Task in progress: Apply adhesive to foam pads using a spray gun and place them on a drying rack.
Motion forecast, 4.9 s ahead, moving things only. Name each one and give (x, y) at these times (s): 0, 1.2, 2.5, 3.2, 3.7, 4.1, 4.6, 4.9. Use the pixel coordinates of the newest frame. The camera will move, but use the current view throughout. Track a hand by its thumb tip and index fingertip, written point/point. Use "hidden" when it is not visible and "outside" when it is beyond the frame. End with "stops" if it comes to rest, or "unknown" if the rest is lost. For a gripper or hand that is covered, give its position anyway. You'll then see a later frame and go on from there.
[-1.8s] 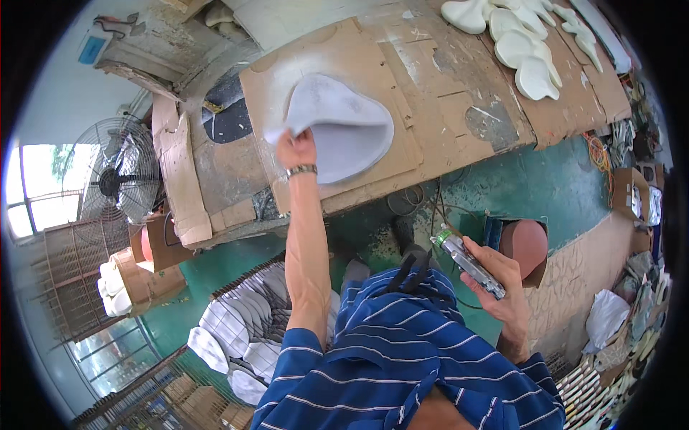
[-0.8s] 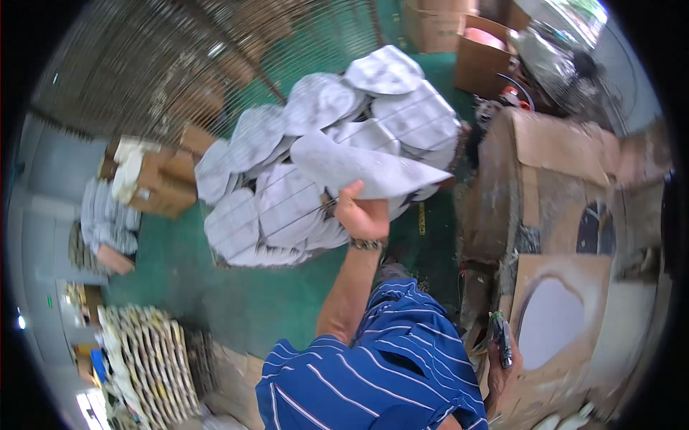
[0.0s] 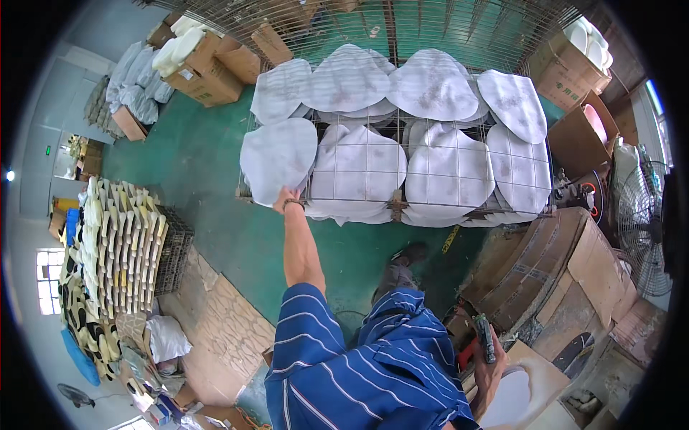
metal spray gun with green collar: (486, 338) outside outside outside outside outside outside outside
left hand: (275, 181)/(276, 182) (453, 247)/(453, 240) (449, 258)/(446, 258) (457, 268)/(456, 265) (451, 268)/(450, 266) (450, 270)/(449, 266) (472, 300)/(473, 298) (502, 344)/(507, 341)
right hand: (478, 346)/(491, 325) outside outside outside outside outside outside outside

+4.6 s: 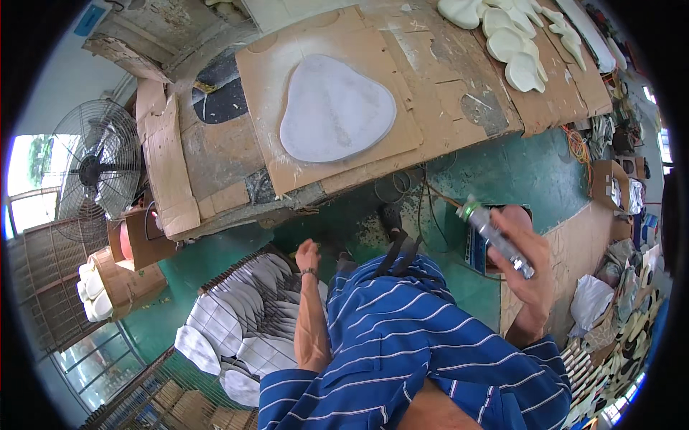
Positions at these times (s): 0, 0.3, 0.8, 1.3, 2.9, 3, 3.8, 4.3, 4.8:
metal spray gun with green collar: (496, 238) (479, 236) (510, 248) (481, 231) (291, 290) (291, 291) (304, 277) (305, 282) (401, 241)
white saddle-shaped pad with brown underside: (335, 112) (335, 112) (342, 109) (329, 80) (330, 387) (332, 385) (326, 401) (331, 407) (331, 407)
left hand: (313, 243)/(311, 239) (302, 183)/(296, 179) (305, 160)/(294, 154) (296, 102)/(296, 93) (369, 390)/(366, 388) (371, 388)/(369, 386) (313, 374)/(304, 383) (309, 383)/(308, 386) (298, 254)/(293, 244)
right hand: (491, 254)/(491, 214) (472, 257)/(476, 216) (502, 259)/(513, 224) (475, 245)/(478, 208) (300, 297)/(279, 287) (300, 298)/(279, 288) (316, 286)/(294, 275) (314, 289)/(289, 276) (400, 263)/(393, 226)

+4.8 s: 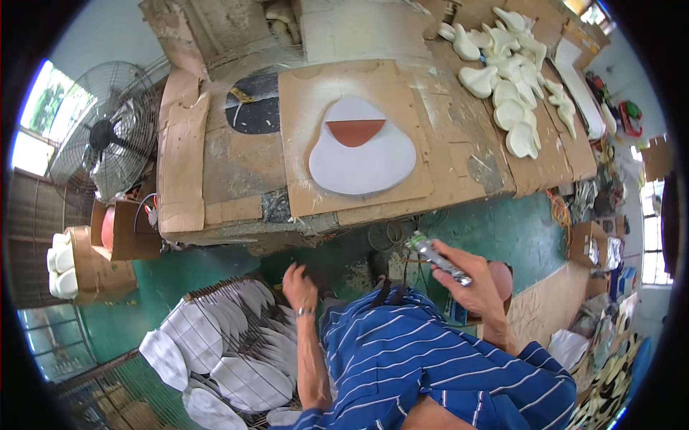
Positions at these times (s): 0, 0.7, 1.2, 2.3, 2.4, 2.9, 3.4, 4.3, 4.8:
metal spray gun with green collar: (439, 259) (484, 254) (489, 237) (468, 229) (471, 220) (482, 224) (474, 264) (490, 246) (509, 258)
white saddle-shaped pad with brown underside: (361, 149) (368, 147) (374, 145) stops
left hand: (305, 279)/(302, 268) (336, 212)/(342, 206) (309, 284)/(313, 277) (303, 308)/(307, 302) (304, 313)/(308, 307) (303, 309)/(309, 303) (303, 305)/(309, 301) (307, 304)/(313, 300) (313, 262)/(314, 252)
right hand: (435, 280)/(434, 245) (478, 269)/(488, 232) (483, 254)/(491, 217) (465, 244)/(467, 203) (466, 233)/(471, 193) (477, 236)/(482, 201) (469, 279)/(470, 241) (484, 260)/(489, 222) (501, 269)/(510, 237)

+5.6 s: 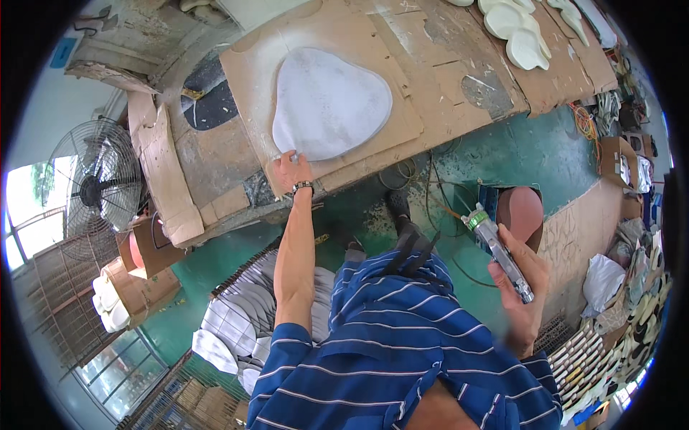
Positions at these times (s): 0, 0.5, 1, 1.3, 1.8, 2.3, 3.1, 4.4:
metal spray gun with green collar: (498, 254) (478, 248) (483, 229) (478, 222) (394, 205) (316, 268) (328, 272) (454, 217)
white saddle-shaped pad with brown underside: (329, 105) (328, 103) (323, 101) (282, 70) (192, 345) (237, 397) (276, 361) (276, 361)
white saddle-shaped pad with brown underside: hidden hidden hidden (329, 114) (329, 114) (329, 114) (329, 114) (331, 97)
left hand: (302, 157)/(293, 153) (299, 151)/(293, 154) (306, 130)/(307, 137) (239, 85)/(236, 69) (206, 323)/(187, 304) (258, 399)/(248, 400) (307, 332)/(303, 326) (276, 75)/(284, 77)
right hand: (492, 268)/(503, 227) (477, 263)/(476, 219) (470, 246)/(478, 198) (464, 235)/(474, 192) (397, 221)/(395, 209) (325, 278)/(302, 261) (335, 281)/(310, 265) (447, 229)/(454, 197)

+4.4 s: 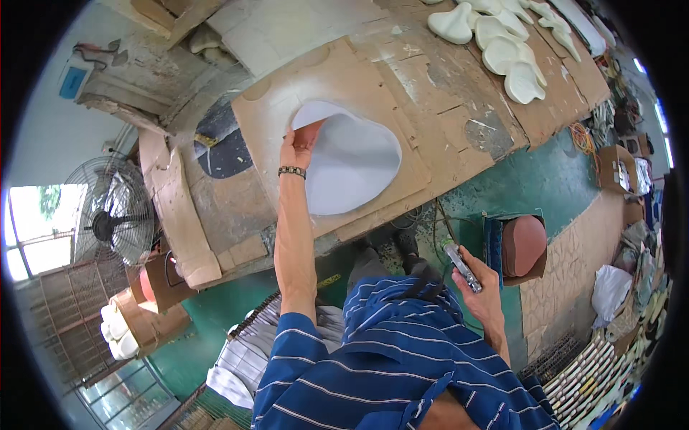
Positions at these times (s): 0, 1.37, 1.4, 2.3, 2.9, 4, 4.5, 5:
metal spray gun with green collar: (462, 267) (471, 313) (470, 315) (449, 273) (468, 271) (473, 279) (478, 286) (486, 292)
white saddle-shaped pad with brown underside: (344, 154) (336, 173) stops
left hand: (289, 128)/(297, 129) (339, 314)/(339, 317) (339, 315)/(339, 318) (333, 304)/(333, 305) (333, 297)/(332, 298) (335, 297)/(335, 298) (338, 294)/(336, 296) (320, 243)/(315, 239)
right hand: (456, 278)/(462, 249) (468, 321)/(467, 291) (469, 322)/(468, 292) (444, 285)/(444, 251) (464, 283)/(468, 248) (465, 294)/(464, 260) (472, 302)/(474, 265) (487, 300)/(489, 266)

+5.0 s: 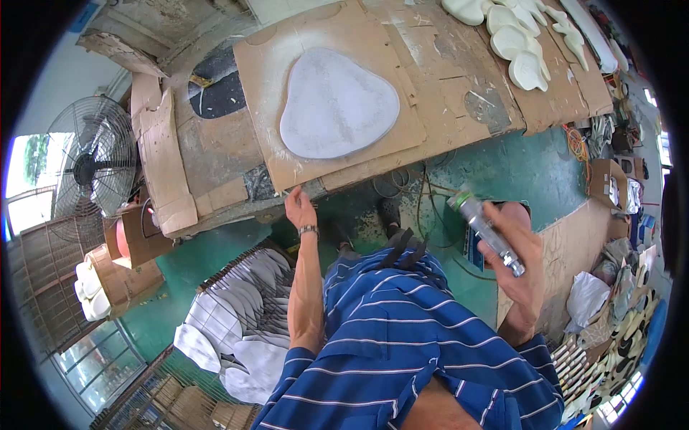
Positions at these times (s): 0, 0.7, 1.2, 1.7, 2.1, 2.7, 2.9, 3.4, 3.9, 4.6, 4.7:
metal spray gun with green collar: (488, 233) (508, 242) (475, 234) (428, 223) (348, 247) (283, 290) (280, 291) (285, 284) (277, 286) stops
white saddle-shaped pad with brown underside: (337, 106) (342, 101) (331, 21) (184, 238) (184, 326) (209, 323) (213, 315) (210, 317) (215, 313) stops
left hand: (304, 193)/(299, 188) (303, 150)/(298, 147) (267, 31)/(270, 15) (197, 247)/(174, 216) (185, 326)/(169, 315) (239, 346)/(232, 338) (245, 342)/(242, 340) (233, 348)/(227, 350) (223, 354)/(223, 358) (224, 367)/(217, 371) (224, 368)/(218, 371)
right hand: (487, 246)/(492, 202) (497, 257)/(509, 217) (466, 245)/(470, 210) (430, 238)/(414, 211) (358, 259)/(332, 238) (290, 298)/(271, 282) (286, 299)/(269, 283) (291, 293)/(275, 276) (283, 295)/(269, 278) stops

